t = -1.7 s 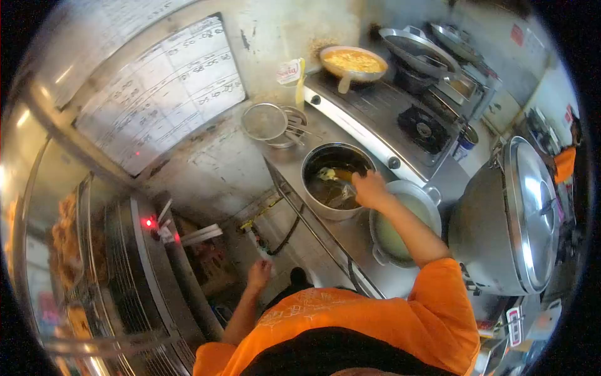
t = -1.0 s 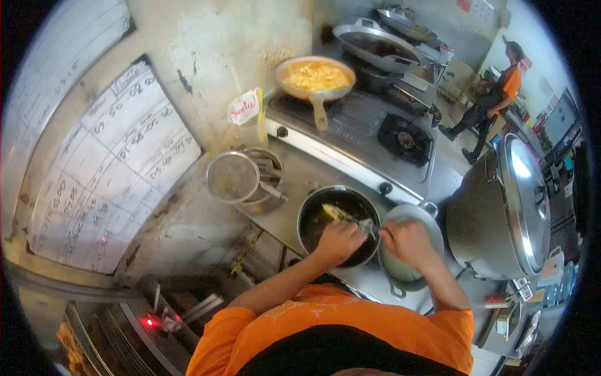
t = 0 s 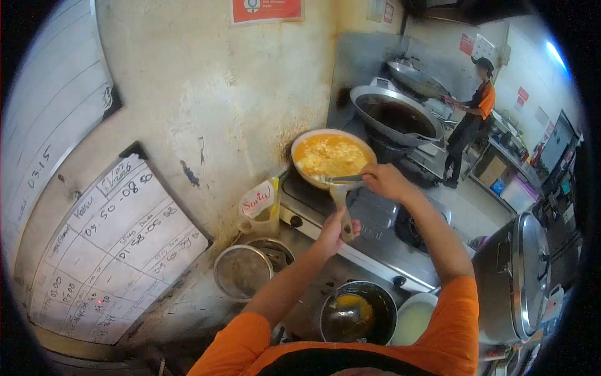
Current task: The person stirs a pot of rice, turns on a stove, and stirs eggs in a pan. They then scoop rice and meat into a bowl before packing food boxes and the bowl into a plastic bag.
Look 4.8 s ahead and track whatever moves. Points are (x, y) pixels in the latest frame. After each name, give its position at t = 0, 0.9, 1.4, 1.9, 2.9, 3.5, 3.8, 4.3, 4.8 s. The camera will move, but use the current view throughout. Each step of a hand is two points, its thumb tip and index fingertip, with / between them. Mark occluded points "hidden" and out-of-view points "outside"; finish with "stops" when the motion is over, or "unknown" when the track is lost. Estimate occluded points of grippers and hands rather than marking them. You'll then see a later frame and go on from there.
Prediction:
blue-handled cooking utensil: (342, 179) (342, 155) (336, 177) (350, 179) (342, 183) (357, 162) (345, 164) (349, 171) (354, 171)
left hand: (343, 209)/(348, 214) (345, 216)/(347, 217) (345, 217)/(347, 221) (345, 217)/(347, 217) (345, 217)/(347, 220) (333, 227)/(331, 222) (294, 276)/(289, 263) (241, 332)/(238, 328) (233, 364)/(229, 363)
right hand: (368, 178)/(365, 175) (350, 158)/(352, 159) (349, 175)/(347, 174) (366, 182)/(367, 181) (356, 183)/(354, 180) (362, 164)/(364, 165) (350, 167)/(351, 164) (368, 196)/(368, 183) (366, 204)/(368, 187)

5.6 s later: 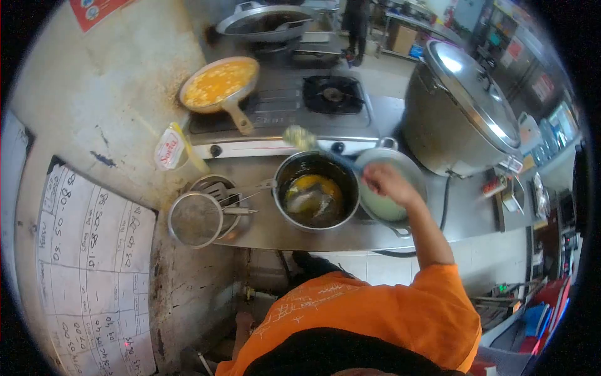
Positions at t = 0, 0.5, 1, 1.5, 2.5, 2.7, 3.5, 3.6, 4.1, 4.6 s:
blue-handled cooking utensil: (331, 155) (328, 202) (328, 202) (328, 202) (328, 202) (328, 202) hidden hidden hidden hidden
small two-handled metal wok: (391, 188) (391, 188) (395, 190) (418, 191) (340, 86) (335, 82) hidden hidden hidden hidden
left hand: (255, 316)/(250, 314) (266, 289)/(262, 287) (293, 285)/(292, 281) (284, 297)/(282, 290) (308, 332)/(304, 331) (312, 334)/(307, 332) (362, 333)/(363, 336) (373, 335)/(375, 337) (449, 323)/(450, 321) (492, 285)/(489, 283)
right hand: (364, 171)/(361, 181) (413, 224)/(425, 220) (407, 237)/(398, 229) (442, 238)/(429, 231) (371, 116)/(362, 113) (359, 106)/(350, 104) (321, 118)/(309, 117) (307, 144)/(292, 144) outside unknown

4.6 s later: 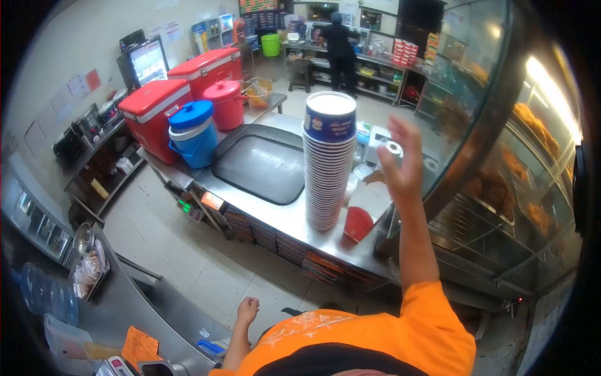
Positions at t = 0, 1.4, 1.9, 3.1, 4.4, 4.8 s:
blue and white paper bowl: (331, 113) (231, 133) (225, 133) (237, 135) (249, 147) (252, 142)
left hand: (258, 299)/(256, 300) (222, 116)/(219, 111) (215, 113)/(214, 110) (226, 107)/(222, 109) (240, 129)/(235, 130) (240, 127)/(234, 128)
right hand: (381, 150)/(390, 129) (240, 142)/(250, 138) (228, 133)/(239, 135) (259, 124)/(265, 115) (312, 112)/(325, 113) (312, 112)/(324, 113)

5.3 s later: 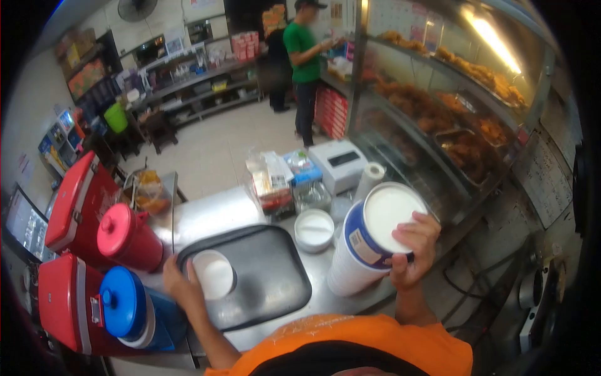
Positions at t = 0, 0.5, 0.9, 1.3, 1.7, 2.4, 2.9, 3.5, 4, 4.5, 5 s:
blue and white paper bowl: (210, 274) (210, 275) (210, 275) (210, 275) (210, 275) (210, 275) (215, 271) (102, 368) hidden hidden hidden
round divided plastic bowl insert: (314, 228) (314, 228) (314, 241) (313, 239) (310, 238) (304, 222) outside hidden hidden hidden hidden
left hand: (191, 263)/(183, 260) (319, 252)/(316, 249) (321, 254)/(319, 253) (321, 254)/(319, 252) (319, 248)/(317, 248) (312, 206)/(301, 213) outside unknown
right hand: (397, 255)/(399, 236) (398, 257)/(406, 231) (319, 311)/(311, 303) (304, 284)/(317, 258) (306, 279)/(315, 254) (302, 279)/(308, 257) (233, 297)/(223, 290) (88, 369)/(85, 363) unknown

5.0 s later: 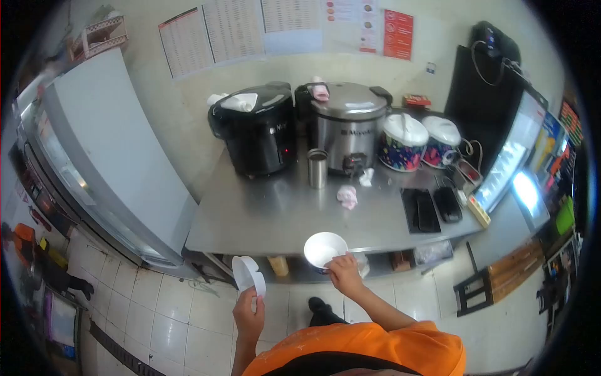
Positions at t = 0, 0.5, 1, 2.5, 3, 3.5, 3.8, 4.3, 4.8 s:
blue and white paper bowl: (325, 251) (313, 213) stops
round divided plastic bowl insert: (249, 277) (271, 218) stops
left hand: (261, 298)/(260, 293) (275, 229)/(272, 225) (264, 215)/(255, 206) outside outside outside outside outside outside
right hand: (330, 272)/(328, 266) (312, 91)/(309, 83) (309, 81)/(298, 80) (126, 164)/(121, 163) (140, 293)/(140, 293) (144, 344)/(146, 344) outside unknown

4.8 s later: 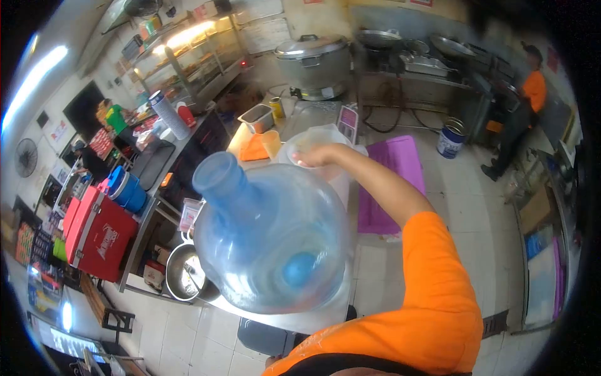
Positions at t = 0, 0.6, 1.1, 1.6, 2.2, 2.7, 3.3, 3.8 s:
pink plastic rice scoop: hidden (308, 123) (449, 349) outside outside outside hidden hidden
left hand: (255, 350)/(254, 357) (282, 365)/(279, 372) outside outside unknown
right hand: (296, 159)/(306, 163) (356, 156)/(347, 152) (469, 347)/(458, 345) outside outside outside unknown

